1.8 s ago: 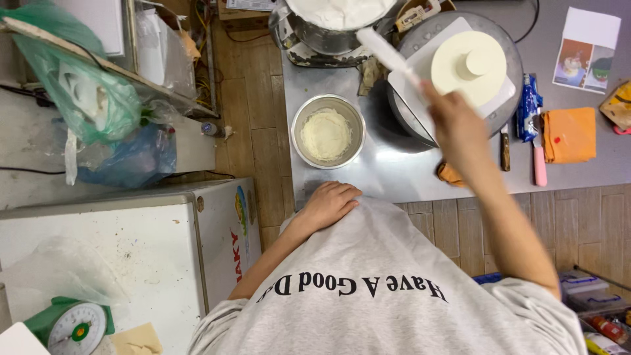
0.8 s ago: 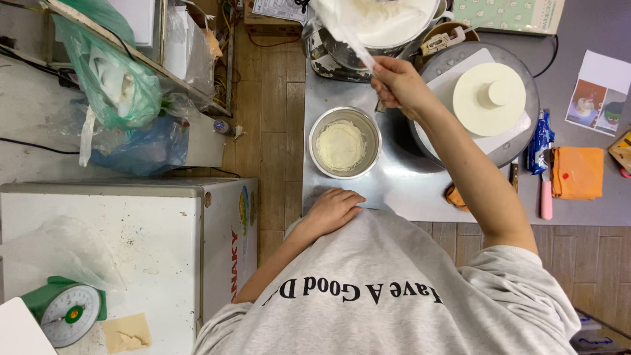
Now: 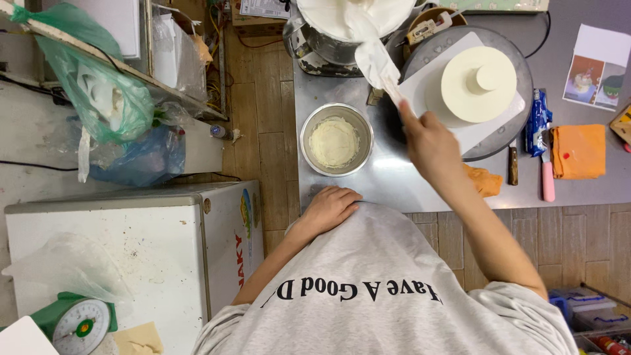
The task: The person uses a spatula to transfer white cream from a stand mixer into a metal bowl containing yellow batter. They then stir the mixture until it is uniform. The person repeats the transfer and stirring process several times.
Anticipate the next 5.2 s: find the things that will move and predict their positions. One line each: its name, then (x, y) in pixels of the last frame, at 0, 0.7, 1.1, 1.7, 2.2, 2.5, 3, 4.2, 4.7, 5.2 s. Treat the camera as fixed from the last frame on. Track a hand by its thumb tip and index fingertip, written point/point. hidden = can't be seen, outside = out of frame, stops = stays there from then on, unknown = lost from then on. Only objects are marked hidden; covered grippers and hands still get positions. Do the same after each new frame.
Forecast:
white plastic spatula: (385, 77) (373, 21) (369, 22) (371, 77) (377, 56) (394, 109) (388, 126) (438, 21) (401, 35) (401, 67)
left hand: (357, 208)/(359, 198) (361, 210)/(363, 199) (364, 206)/(364, 195) (364, 210)/(365, 200) (362, 217)/(364, 208) (363, 220)/(364, 211) (383, 221)/(386, 212) (377, 218)/(379, 208) stops
right hand: (410, 130)/(404, 104) (421, 50)/(398, 31) (405, 55)/(385, 30) (399, 123)/(393, 100) (395, 100)/(387, 100) (405, 147)/(399, 151) (402, 163)/(397, 166) (491, 32)/(486, 27) (427, 41)/(420, 34) (432, 122)/(420, 93)

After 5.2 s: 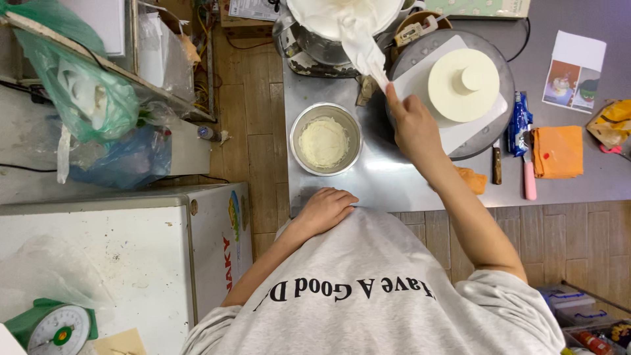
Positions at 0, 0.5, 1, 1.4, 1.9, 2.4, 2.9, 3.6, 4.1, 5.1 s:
white plastic spatula: (370, 59) (372, 62) (367, 121) (355, 120) (344, 127) (341, 126) (348, 123) (339, 128) (363, 56) (345, 38)
right hand: (402, 114)/(389, 85) (383, 109)/(375, 99) (374, 156)/(367, 150) (354, 156)/(350, 158) (349, 163)/(342, 165) (347, 163)/(339, 164) (353, 161)/(345, 162) (349, 165)/(342, 162) (405, 100)/(404, 85) (386, 46)/(381, 56)

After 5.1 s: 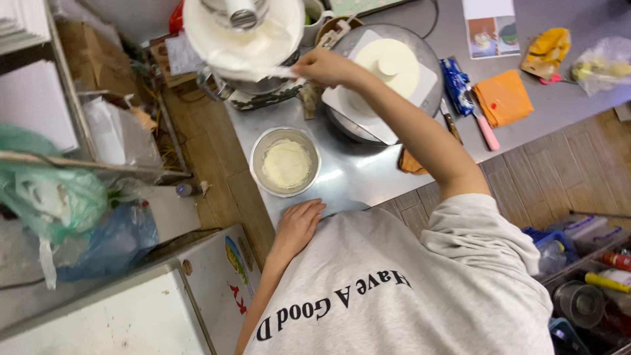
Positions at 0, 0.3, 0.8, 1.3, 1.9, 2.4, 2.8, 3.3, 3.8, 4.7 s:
white plastic spatula: (256, 72) (264, 64) (272, 49) (299, 85) (309, 107) (338, 79) (269, 41) (275, 53) (288, 57) (323, 100)
left hand: (319, 216)/(323, 207) (317, 217)/(321, 208) (321, 218)/(322, 209) (324, 220)/(326, 211) (320, 222)/(321, 213) (340, 216)/(342, 208) (336, 211)/(337, 202) (339, 203)/(340, 195) (339, 206)/(341, 199) (337, 209)/(340, 201)
right hand: (294, 68)/(294, 76) (302, 66)/(301, 73) (322, 68)/(301, 51) (345, 125)/(334, 106) (334, 134)/(328, 137) (371, 113)/(366, 100) (312, 47)/(293, 35) (301, 56)/(289, 56) (334, 85)/(310, 69) (344, 130)/(336, 125)

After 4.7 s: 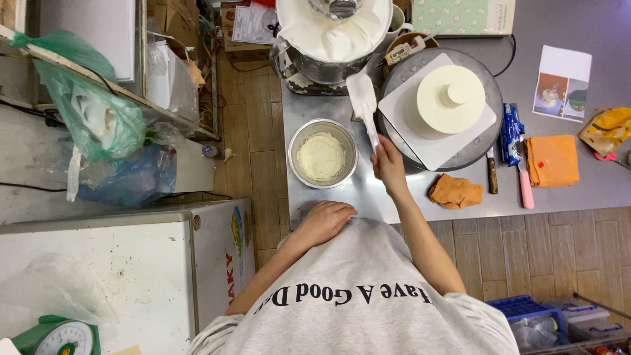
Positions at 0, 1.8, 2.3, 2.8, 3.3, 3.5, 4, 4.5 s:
white plastic spatula: (367, 110) hidden (338, 48) (369, 46) (384, 83) (371, 61) (391, 103) (464, 144)
left hand: (349, 220)/(354, 213) (336, 215)/(339, 208) (339, 222)/(346, 213) (337, 225)/(343, 217) (340, 225)/(347, 218) (341, 226)/(348, 219) (346, 229)/(351, 222) (395, 237)/(400, 230)

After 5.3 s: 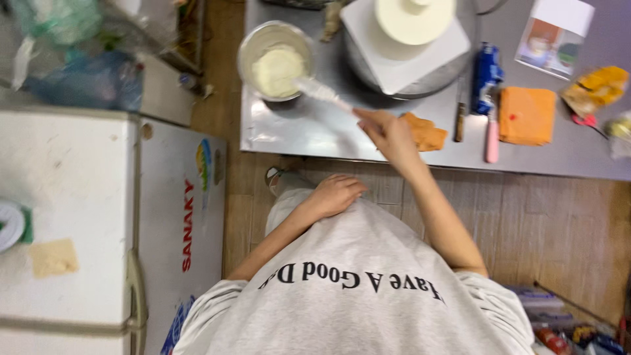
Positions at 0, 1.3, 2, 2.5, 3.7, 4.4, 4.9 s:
white plastic spatula: (327, 97) (294, 87) (278, 73) (294, 87) (279, 88) (295, 82) (291, 98)
small metal bowl of yellow batter: (276, 61) (276, 61) (286, 82) (287, 95) stops
left hand: (358, 197)/(364, 190) (241, 116)/(229, 89) (250, 87)/(249, 68) (253, 78)/(257, 66) (249, 76)/(254, 64) stops
right hand: (360, 126)/(358, 111) (306, 80)/(307, 78) (296, 68)/(299, 68) (300, 76)/(303, 75) (296, 82)/(295, 79) (293, 78)/(295, 74) (296, 82)/(300, 76)

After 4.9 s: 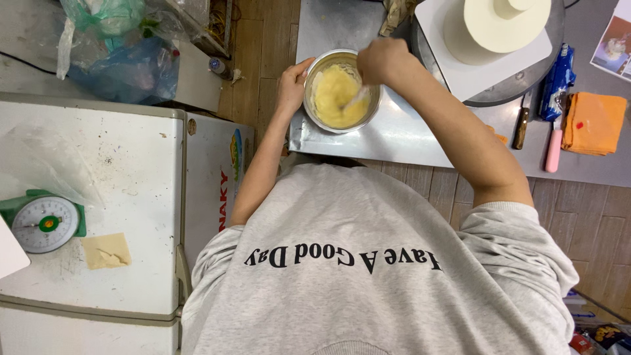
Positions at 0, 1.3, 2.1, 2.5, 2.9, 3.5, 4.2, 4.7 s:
white plastic spatula: (357, 97) (344, 73) (333, 88) (340, 87) (338, 85) (340, 87) (343, 80) (334, 81)
left hand: (306, 70)/(313, 57) (301, 70)/(309, 58) (301, 100)/(300, 82) (322, 128)/(302, 100) (304, 101)/(299, 84) (315, 118)/(295, 104) (311, 111)/(302, 104) (310, 105)/(304, 97)
right hand: (366, 80)/(368, 73) (366, 76)/(364, 69) (355, 87)/(355, 79) (355, 95)/(353, 83) (358, 93)/(351, 84) (358, 91)/(356, 85) (359, 90)/(359, 82) (351, 93)/(356, 81)

